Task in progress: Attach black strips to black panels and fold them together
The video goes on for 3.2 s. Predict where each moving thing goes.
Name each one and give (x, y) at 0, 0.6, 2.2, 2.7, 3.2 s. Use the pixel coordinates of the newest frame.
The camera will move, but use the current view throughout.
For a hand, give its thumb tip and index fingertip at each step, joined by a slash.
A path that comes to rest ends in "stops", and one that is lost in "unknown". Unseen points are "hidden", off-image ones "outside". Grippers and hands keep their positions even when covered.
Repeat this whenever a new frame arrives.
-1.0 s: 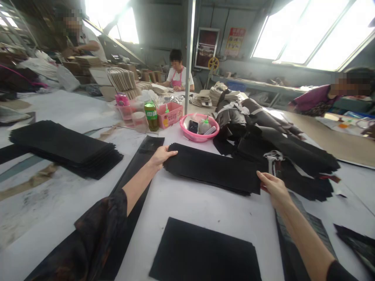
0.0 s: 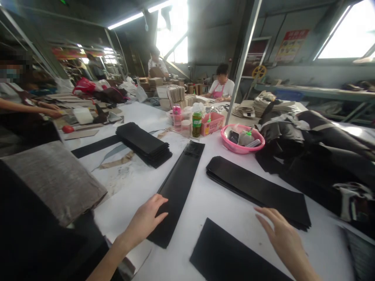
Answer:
black strip with glued end: (179, 186) (175, 187) (185, 226) (237, 280) outside
left hand: (165, 211)/(170, 202) (148, 217)/(149, 209) (176, 199)/(176, 177) outside/(236, 262) outside
right hand: (259, 215)/(255, 209) (157, 240)/(160, 233) unknown

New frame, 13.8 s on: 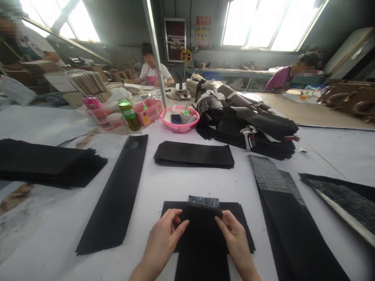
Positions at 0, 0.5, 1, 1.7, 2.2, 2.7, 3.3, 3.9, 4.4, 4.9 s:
black strip with glued end: (203, 246) (204, 239) (204, 237) (204, 238) (205, 237) (205, 236) (205, 238) (205, 243) stops
left hand: (186, 218)/(184, 214) (192, 210)/(187, 221) (190, 206)/(186, 218) (189, 206)/(186, 218) (191, 207)/(186, 219) (191, 207)/(186, 219) (189, 206)/(186, 217) (189, 207)/(186, 217) (189, 207)/(187, 216) (187, 210)/(193, 201)
right hand: (217, 217)/(217, 220) (221, 213)/(220, 220) (218, 205)/(221, 216) (217, 204)/(220, 214) (219, 204)/(221, 214) (218, 204)/(221, 215) (217, 204)/(221, 214) (219, 205)/(221, 213) (218, 204)/(221, 213) (219, 204)/(224, 210)

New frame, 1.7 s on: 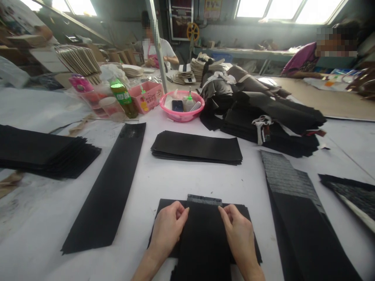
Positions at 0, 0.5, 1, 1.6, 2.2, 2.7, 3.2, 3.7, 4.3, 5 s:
black strip with glued end: (203, 245) (204, 244) (204, 244) (204, 245) (204, 250) (204, 250) (204, 253) (203, 258) (202, 259) (203, 263)
left hand: (188, 207)/(184, 220) (189, 208)/(184, 221) (189, 208)/(184, 220) (187, 207)/(184, 218) (188, 208)/(184, 218) (187, 208)/(184, 217) (186, 211)/(192, 201) (195, 209)/(198, 210) (197, 206)/(201, 202) (195, 208)/(203, 202)
right hand: (220, 206)/(223, 218) (222, 207)/(224, 218) (222, 207)/(224, 219) (220, 206)/(224, 218) (222, 207)/(224, 217) (221, 206)/(224, 216) (222, 206)/(228, 213) (211, 203)/(208, 197) (209, 205)/(208, 203) (210, 207)/(204, 204)

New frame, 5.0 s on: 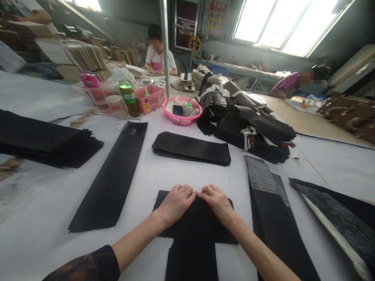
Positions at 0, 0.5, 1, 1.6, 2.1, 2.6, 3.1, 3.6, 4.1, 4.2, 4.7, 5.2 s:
black strip with glued end: (194, 240) (194, 238) (195, 237) (195, 236) (196, 234) (196, 242) (195, 241) (200, 252) (200, 250) (203, 248) (219, 250) (271, 162)
left hand: (190, 198)/(196, 193) (187, 197)/(194, 194) (184, 196)/(192, 193) (181, 197)/(189, 193) (176, 197)/(185, 192) (180, 193)/(184, 192) (198, 196)/(199, 197) (198, 204)/(201, 209) (192, 203)/(194, 209) (197, 204)/(199, 211) (189, 197)/(191, 192) (193, 216)/(198, 181)
right hand: (202, 198)/(197, 196) (204, 199)/(200, 198) (208, 198)/(204, 199) (209, 198)/(204, 197) (213, 200)/(211, 200) (208, 197)/(208, 191) (202, 196)/(202, 194) (214, 202)/(213, 210) (229, 197)/(223, 195) (216, 204)/(213, 205) (242, 198)/(240, 205) unknown

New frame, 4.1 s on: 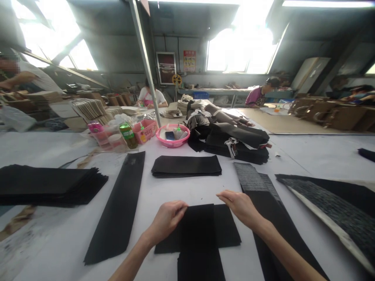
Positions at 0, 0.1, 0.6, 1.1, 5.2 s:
black strip with glued end: (199, 246) (201, 243) (210, 230) (237, 162) (192, 164)
black smartphone: (170, 136) (170, 136) (170, 136) (170, 136) (176, 174)
left hand: (188, 209)/(191, 214) (191, 208)/(194, 214) (181, 199)/(184, 197) (188, 216)/(190, 189) (170, 172)/(181, 172)
right hand: (217, 197)/(213, 198) (207, 204)/(206, 207) (215, 190)/(217, 197) unknown

